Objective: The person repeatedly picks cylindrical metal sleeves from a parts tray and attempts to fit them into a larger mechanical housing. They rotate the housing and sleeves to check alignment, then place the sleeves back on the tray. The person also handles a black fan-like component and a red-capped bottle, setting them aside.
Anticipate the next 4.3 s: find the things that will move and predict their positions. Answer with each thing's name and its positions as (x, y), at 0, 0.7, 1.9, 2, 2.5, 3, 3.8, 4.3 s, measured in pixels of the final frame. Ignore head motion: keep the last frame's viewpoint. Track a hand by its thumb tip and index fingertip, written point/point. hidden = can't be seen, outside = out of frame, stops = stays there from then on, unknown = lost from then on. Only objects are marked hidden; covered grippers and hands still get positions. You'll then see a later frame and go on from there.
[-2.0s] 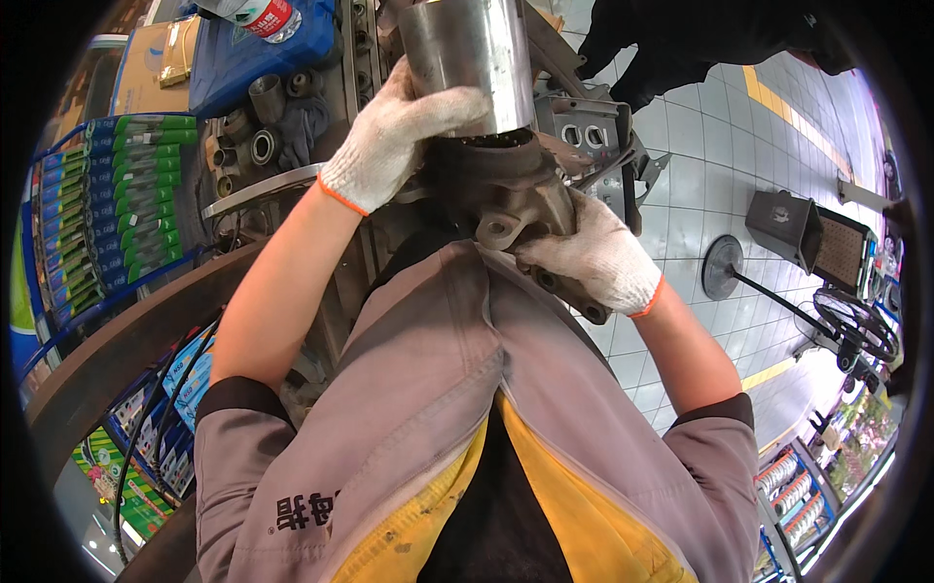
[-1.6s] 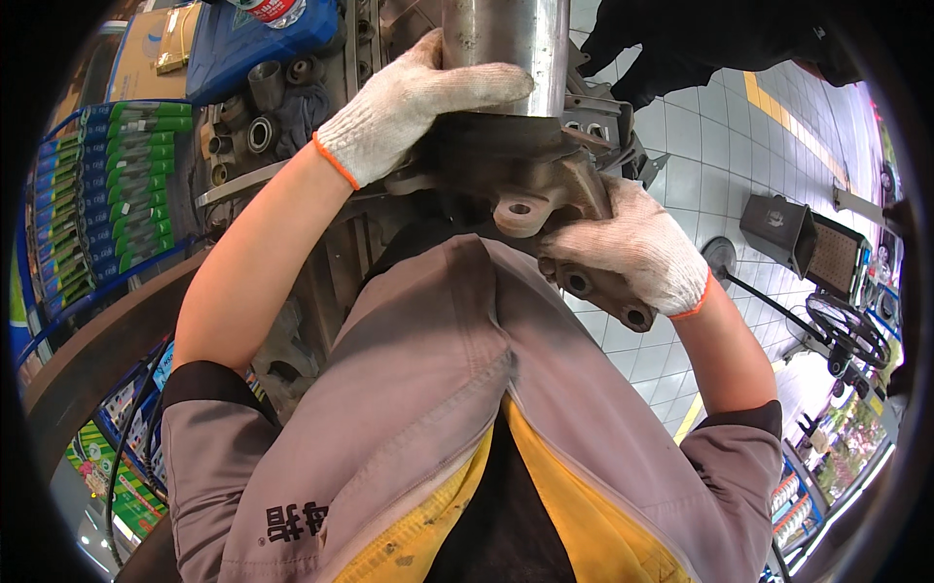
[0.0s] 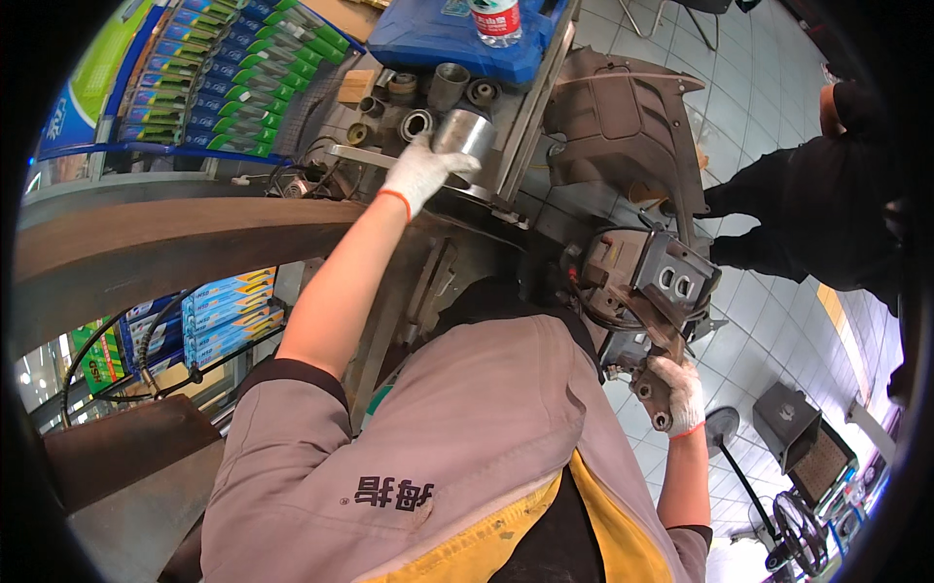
cast metal steering knuckle housing: (652, 328) (661, 370) (320, 310) stops
left hand: (478, 162)/(445, 136) (477, 174)/(475, 141) (423, 466)/(416, 458) (425, 476)/(419, 468) (424, 443)/(419, 433) (439, 393)/(432, 378) (456, 353)/(451, 337) (451, 302)/(452, 289)
right hand: (656, 360)/(651, 340) (655, 396)/(652, 390) (328, 298)/(316, 311) (338, 292)/(322, 300) (438, 330)/(448, 324) (632, 359)/(644, 345) (612, 353)/(623, 341) (605, 360)/(614, 350)

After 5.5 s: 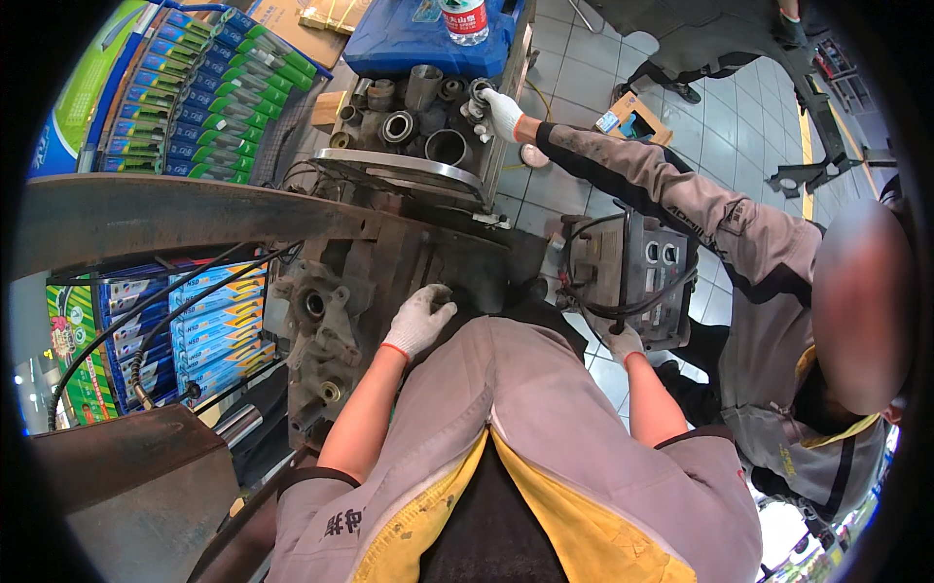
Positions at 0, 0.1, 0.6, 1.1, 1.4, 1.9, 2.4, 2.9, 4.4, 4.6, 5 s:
left hand: (452, 307)/(444, 293) (450, 303)/(442, 289) (447, 298)/(441, 285) (448, 297)/(443, 285) (452, 294)/(447, 282) (413, 152)/(403, 141) (384, 164)/(387, 164) (385, 167)/(387, 169) (380, 165)/(376, 161) (368, 164)/(362, 163) (369, 159)/(365, 165)
right hand: (602, 337)/(607, 330) (604, 331)/(611, 323) (610, 332)/(622, 333) (610, 331)/(620, 338) (613, 330)/(623, 338) (608, 354)/(604, 350) (582, 369)/(588, 364) (583, 362)/(587, 353) (588, 368)/(593, 356) (585, 370)/(590, 360) (585, 368)/(590, 351)

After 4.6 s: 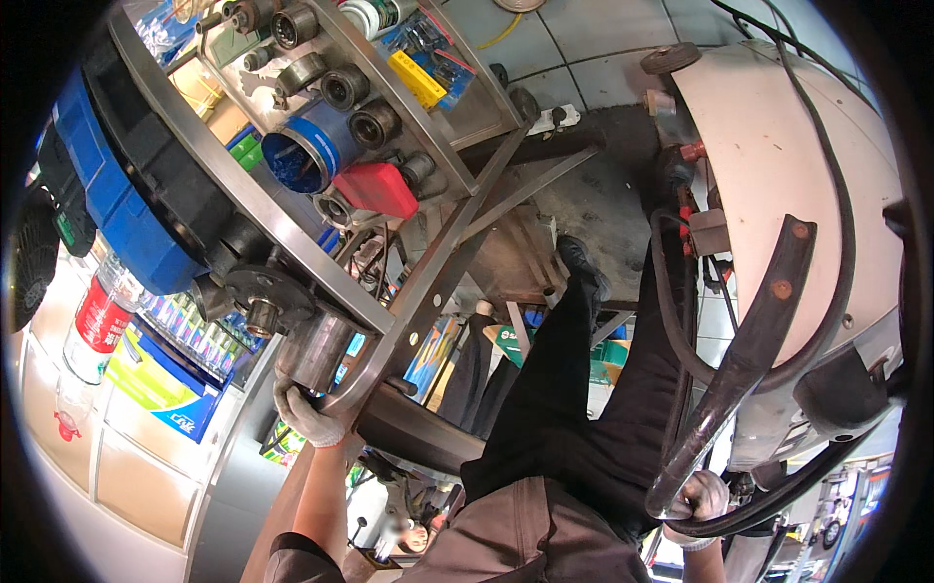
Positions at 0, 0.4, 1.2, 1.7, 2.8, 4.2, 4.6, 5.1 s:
left hand: (296, 389)/(296, 383) (291, 389)/(299, 378) (304, 383)/(310, 374) (311, 377)/(314, 370) (561, 477)/(561, 459) (524, 415)/(522, 396) (515, 393)/(516, 376) (340, 351)/(370, 358)
right hand: (667, 499)/(683, 483) (668, 497)/(682, 475) (683, 478)/(693, 466) (718, 439)/(700, 447) (760, 389)/(772, 372) (701, 313)/(765, 206) (752, 183)/(780, 120) outside

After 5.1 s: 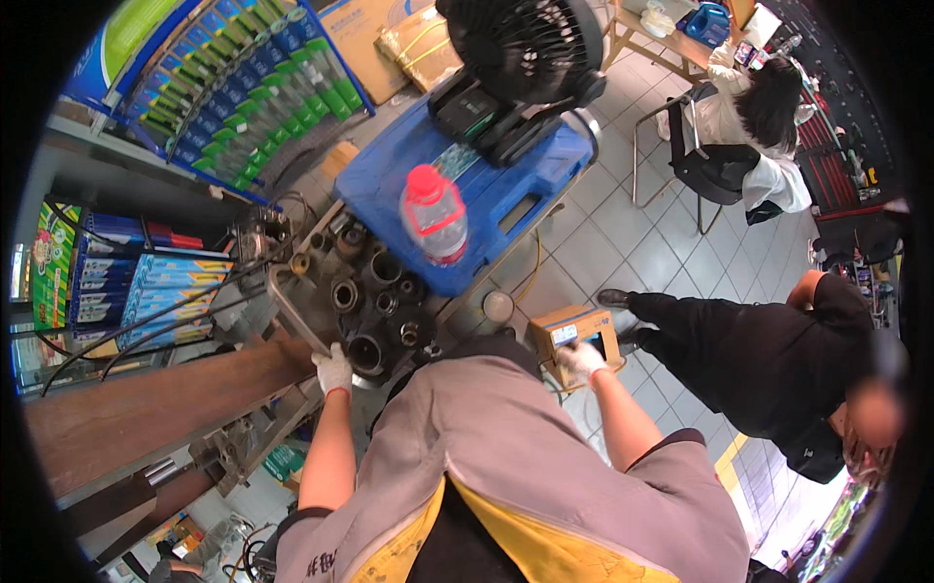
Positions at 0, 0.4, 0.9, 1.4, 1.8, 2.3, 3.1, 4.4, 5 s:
black portable fan: (518, 61) (518, 61) (534, 52) (627, 44) (703, 183) (621, 252) (622, 234) hidden hidden
red-capped plastic water bottle: (433, 217) (433, 217) (433, 217) (433, 217) (433, 217) (433, 217) (433, 217) (505, 271) (579, 274)
left hand: (333, 341)/(315, 352) (336, 343)/(318, 350) (329, 350)/(311, 360) (331, 343)/(313, 354) (326, 345)/(307, 360) (460, 467)/(441, 478) (409, 323)/(372, 327) (529, 266)/(470, 283) (591, 282)/(555, 260)
right hand: (559, 354)/(562, 351) (625, 131)/(634, 116) outside outside (743, 138)/(741, 125) (645, 247)/(646, 240) (617, 238)/(614, 234) (546, 246)/(494, 232) (599, 270)/(569, 247)

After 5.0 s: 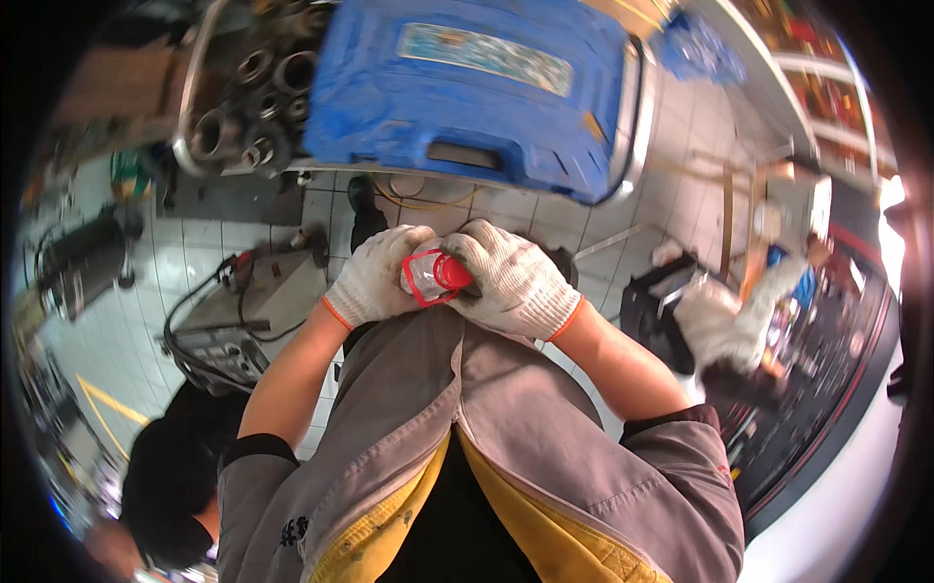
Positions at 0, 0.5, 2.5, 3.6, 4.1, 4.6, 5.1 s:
red-capped plastic water bottle: (430, 275) (512, 257) (522, 226) stops
tool case with blue lid: (474, 80) (474, 80) outside hidden hidden hidden hidden
left hand: (436, 292)/(429, 236) (487, 281)/(499, 245) unknown
right hand: (447, 299)/(447, 246) (516, 274)/(533, 270) (621, 147)/(641, 148) (621, 152)/(639, 155) stops

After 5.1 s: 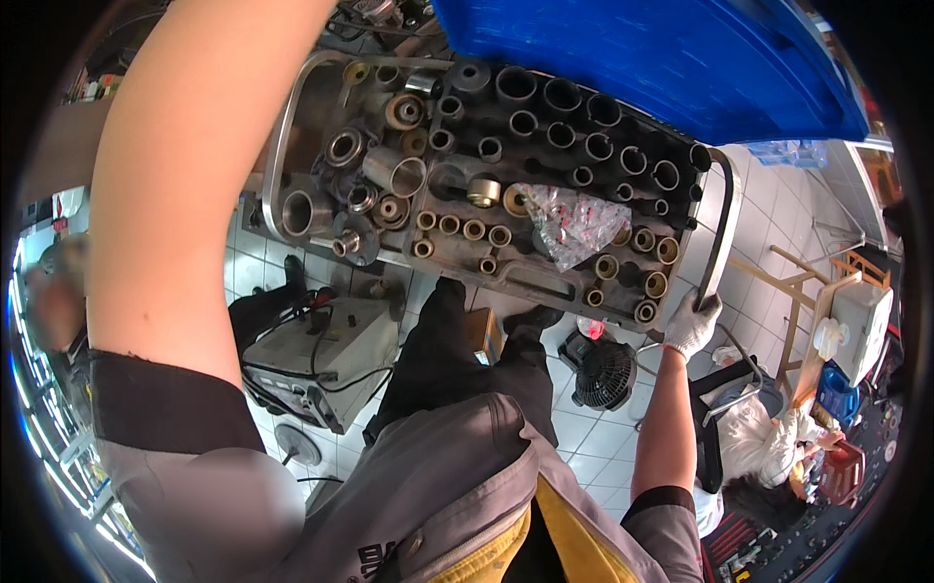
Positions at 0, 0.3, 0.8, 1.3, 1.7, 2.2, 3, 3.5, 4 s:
tool case with blue lid: hidden (643, 33) (606, 33) (591, 48) (583, 25) stops
dark gray metal sleeve cup: (468, 76) (468, 76) (468, 76) (468, 76) (468, 76) (476, 73) (328, 247) (173, 322) (104, 267)
right hand: (695, 290)/(708, 292) (694, 294)/(708, 296) (694, 305)/(707, 307) (698, 311)/(709, 315) (697, 310)/(708, 316) (699, 302)/(712, 309) (694, 276)/(704, 281) (691, 307)/(710, 306) (404, 301)/(414, 254)

